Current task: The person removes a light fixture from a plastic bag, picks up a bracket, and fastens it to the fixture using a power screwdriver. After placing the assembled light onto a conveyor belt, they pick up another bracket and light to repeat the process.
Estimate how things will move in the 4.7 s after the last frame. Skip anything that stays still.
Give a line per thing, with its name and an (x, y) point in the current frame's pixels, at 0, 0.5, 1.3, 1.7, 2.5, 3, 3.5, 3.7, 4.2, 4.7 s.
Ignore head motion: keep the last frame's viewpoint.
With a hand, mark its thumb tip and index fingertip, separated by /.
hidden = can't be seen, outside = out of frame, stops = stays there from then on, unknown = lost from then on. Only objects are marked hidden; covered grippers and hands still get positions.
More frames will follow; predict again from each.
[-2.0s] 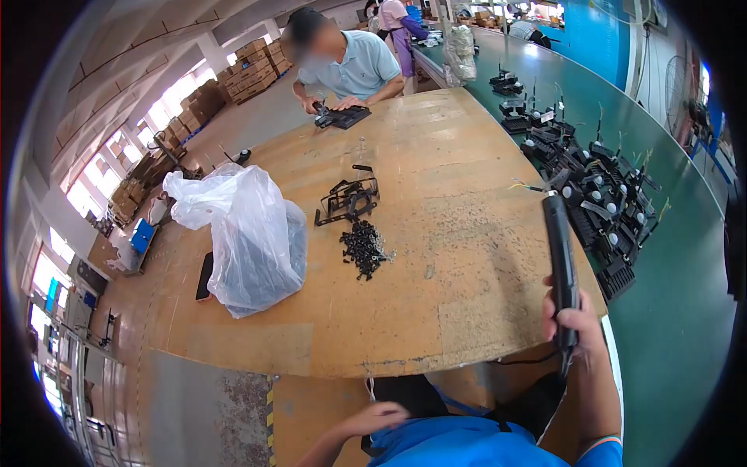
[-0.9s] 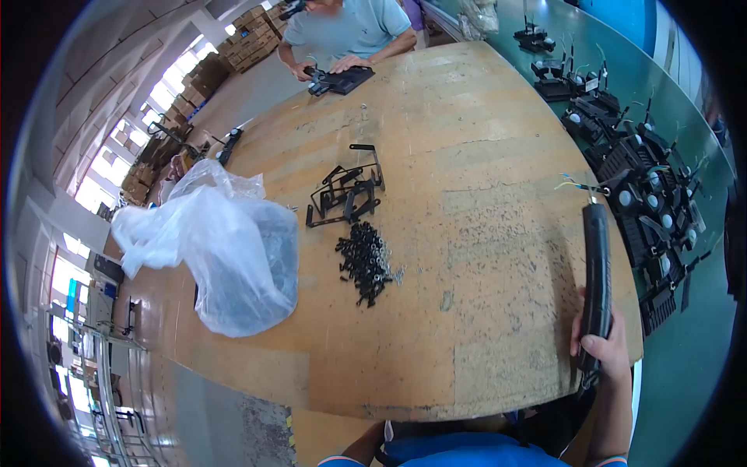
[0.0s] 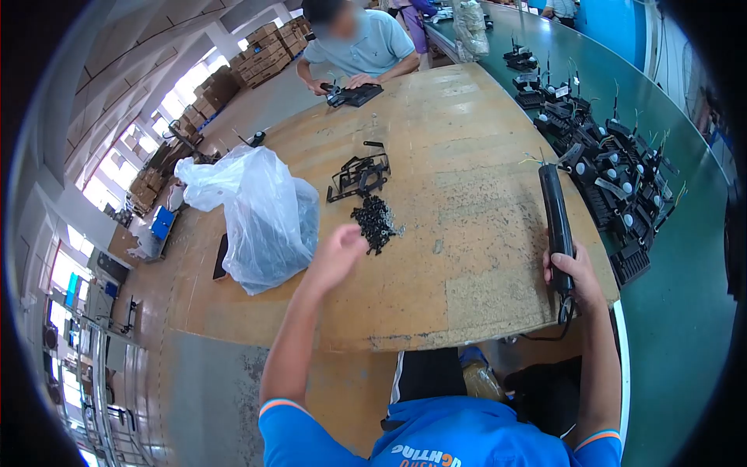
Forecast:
black power screwdriver: (558, 233) (557, 227) (559, 228) (560, 227) (561, 222) (630, 298) (670, 392) (671, 393) (641, 381) (583, 360)
black floodlight with motion sensor: (630, 262) (630, 262) (630, 262) (630, 262) (630, 262) (630, 262) (630, 266) (637, 267) (541, 263) (538, 267)
left hand: (363, 243)/(357, 231) (371, 192)/(347, 196) (367, 214)/(336, 192) (361, 215)/(316, 178) (396, 159)/(391, 151) (493, 189)/(495, 184) (655, 247)/(643, 240) (659, 243)/(648, 244) (568, 278)/(567, 271) (389, 230)/(394, 227)
right hand: (555, 255)/(549, 236) (555, 248)/(546, 232) (556, 245)/(549, 234) (559, 244)/(552, 234) (556, 247)/(552, 240) (607, 354)/(616, 306) (656, 404)/(662, 385) (659, 404)/(663, 385) (610, 423)/(624, 375) (552, 426)/(560, 368)

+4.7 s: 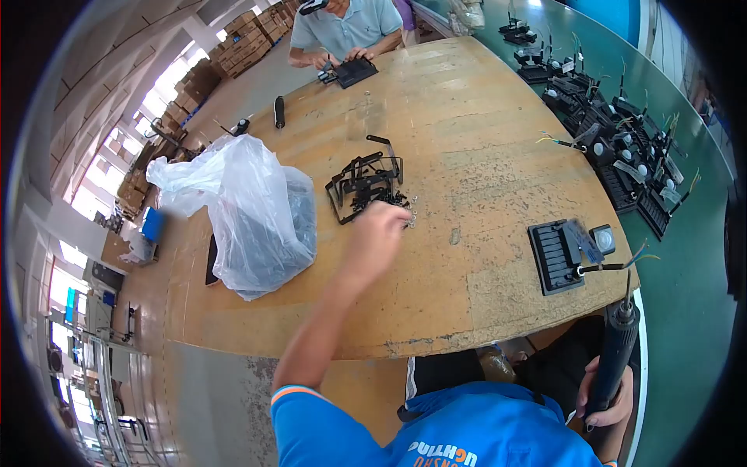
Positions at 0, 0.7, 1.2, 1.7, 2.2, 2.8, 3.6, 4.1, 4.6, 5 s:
black power screwdriver: (614, 356) (620, 343) (678, 308) (671, 310) stops
black U-shaped metal bracket: hidden (437, 246) (535, 298) (548, 322) (541, 341) (533, 341) (539, 318) (537, 307) (535, 310) (532, 298)
left hand: (401, 222)/(405, 217) (424, 289)/(424, 287) (491, 279)/(509, 285) (515, 293)/(533, 305) (522, 281)/(549, 306) (529, 290)/(542, 309) (507, 263)/(535, 269) (525, 270)/(528, 262) (523, 270)/(528, 267) (523, 256)/(529, 250)
right hand: (584, 425)/(590, 364) (599, 400)/(605, 346) (671, 312)/(678, 309) (568, 340)/(582, 334) (541, 362)/(561, 365) (538, 370)/(555, 369) (573, 329)/(550, 337) (565, 316)/(549, 318) (560, 318)/(549, 328) (555, 316)/(545, 319)

